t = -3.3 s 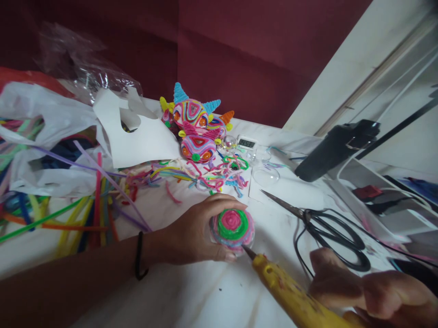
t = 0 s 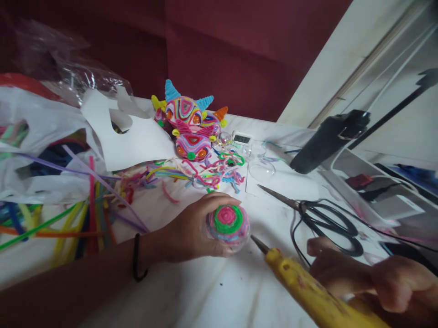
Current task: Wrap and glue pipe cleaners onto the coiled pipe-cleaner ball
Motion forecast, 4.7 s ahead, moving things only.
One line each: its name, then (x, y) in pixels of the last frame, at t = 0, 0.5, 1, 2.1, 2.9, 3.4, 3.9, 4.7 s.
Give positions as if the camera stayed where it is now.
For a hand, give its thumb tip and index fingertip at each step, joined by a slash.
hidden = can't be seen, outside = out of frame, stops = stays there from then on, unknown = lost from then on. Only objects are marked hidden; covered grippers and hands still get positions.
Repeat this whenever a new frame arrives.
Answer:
coiled multicolored pipe-cleaner ball: (228, 225) (223, 217) (221, 212) (222, 213) (218, 209) (216, 206) (220, 214) (217, 213)
yellow hot glue gun: hidden (307, 288) hidden (298, 314) (276, 296) (269, 289) (276, 296) (276, 296)
left hand: (237, 259)/(240, 205) (232, 250)/(232, 198) (232, 243)/(231, 197) (231, 239)/(232, 199) (225, 227)/(227, 198) (222, 222)/(223, 196) (226, 234)/(231, 203) (221, 232)/(227, 202)

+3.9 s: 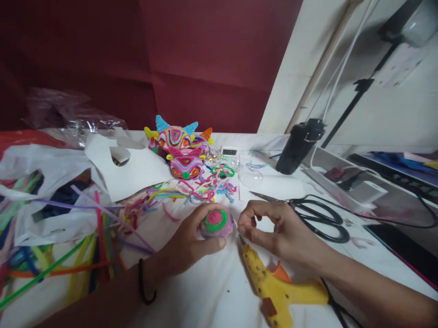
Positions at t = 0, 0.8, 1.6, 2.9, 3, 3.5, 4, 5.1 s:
coiled multicolored pipe-cleaner ball: (217, 224) (215, 224) (209, 216) (208, 216) (209, 216) (208, 217) (210, 217) (212, 218)
left hand: (224, 241)/(226, 213) (221, 241)/(222, 212) (217, 232)/(218, 202) (211, 231)/(214, 203) (211, 232)/(215, 206) (210, 233)/(212, 200) (213, 230)/(214, 202) (214, 228)/(219, 207)
right hand: (243, 229)/(244, 236) (233, 229)/(233, 235) (222, 221)/(217, 212) (217, 227)/(211, 214) (216, 227)/(210, 212) (217, 229)/(208, 213) (223, 229)/(214, 212) (228, 226)/(221, 213)

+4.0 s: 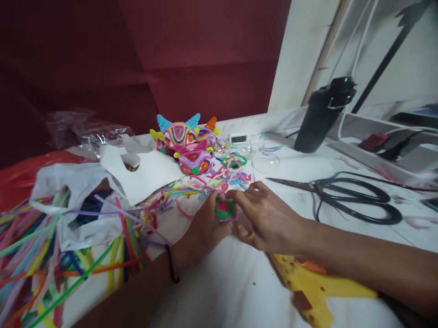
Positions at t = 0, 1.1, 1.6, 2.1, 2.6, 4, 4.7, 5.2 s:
left hand: (230, 223)/(228, 194) (231, 221)/(233, 198) (230, 222)/(232, 202) (230, 222)/(232, 201) (230, 225)/(233, 202) (229, 225)/(234, 203) (229, 226)/(234, 201) (229, 226)/(234, 207)

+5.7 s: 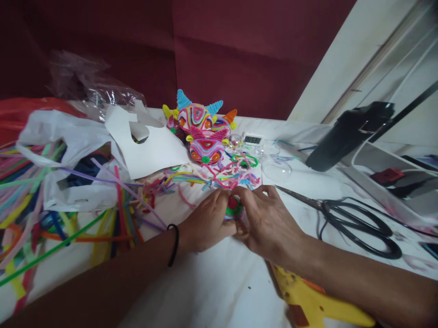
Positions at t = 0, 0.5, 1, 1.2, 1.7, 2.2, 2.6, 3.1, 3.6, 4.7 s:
coiled multicolored pipe-cleaner ball: (233, 208) (231, 209) (230, 210) (233, 207) (231, 208) (233, 206) (231, 205) (222, 183) (267, 134) (299, 125)
right hand: (243, 218)/(231, 199) (242, 223)/(227, 198) (240, 226)/(227, 201) (247, 226)/(236, 205) (298, 231)/(291, 197) (300, 230)/(289, 208) (284, 221)/(271, 215) (260, 206)/(252, 191) (330, 152)/(287, 150) (323, 135)/(317, 134)

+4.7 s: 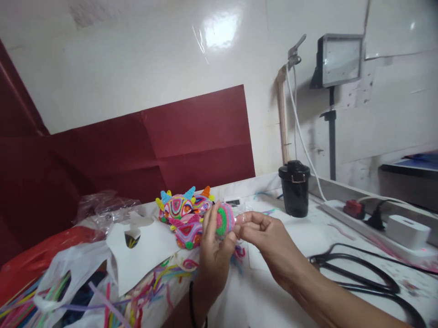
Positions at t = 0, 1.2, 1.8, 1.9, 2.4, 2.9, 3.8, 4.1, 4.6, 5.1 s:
coiled multicolored pipe-cleaner ball: (224, 220) (220, 222) (222, 221) (222, 220) (222, 221) (213, 232) (217, 224) (218, 231) (207, 297) (212, 325)
left hand: (230, 229)/(218, 202) (219, 228)/(216, 207) (221, 228)/(219, 208) (221, 228)/(219, 207) (216, 227)/(218, 207) (201, 217)/(211, 206) (198, 209)/(209, 205) (201, 215)/(213, 218) (182, 275)/(185, 271) (193, 275)/(192, 268)
right hand: (233, 231)/(236, 225) (224, 234)/(228, 228) (230, 219)/(225, 227) (231, 218)/(226, 226) (232, 217)/(226, 225) (226, 236)/(220, 246) (234, 220)/(231, 228) (235, 222)/(230, 225) (216, 275)/(215, 281) (209, 303)/(214, 305)

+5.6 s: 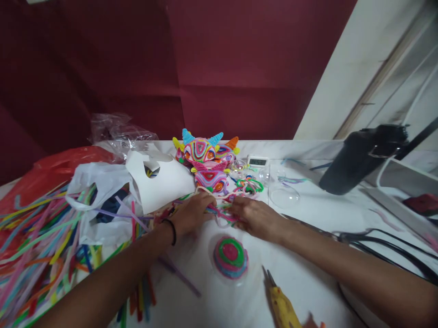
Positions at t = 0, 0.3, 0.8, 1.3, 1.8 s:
pale pink pipe cleaner: hidden (223, 197) (231, 187) (230, 188) (237, 199)
left hand: (213, 213)/(214, 211) (205, 202)/(211, 203) (200, 198)/(204, 201) (197, 194)/(202, 195) (222, 189)/(222, 200)
right hand: (236, 222)/(228, 218) (238, 196)/(236, 203) (251, 181)/(253, 187) (251, 185)/(257, 192) (248, 190)/(249, 195)

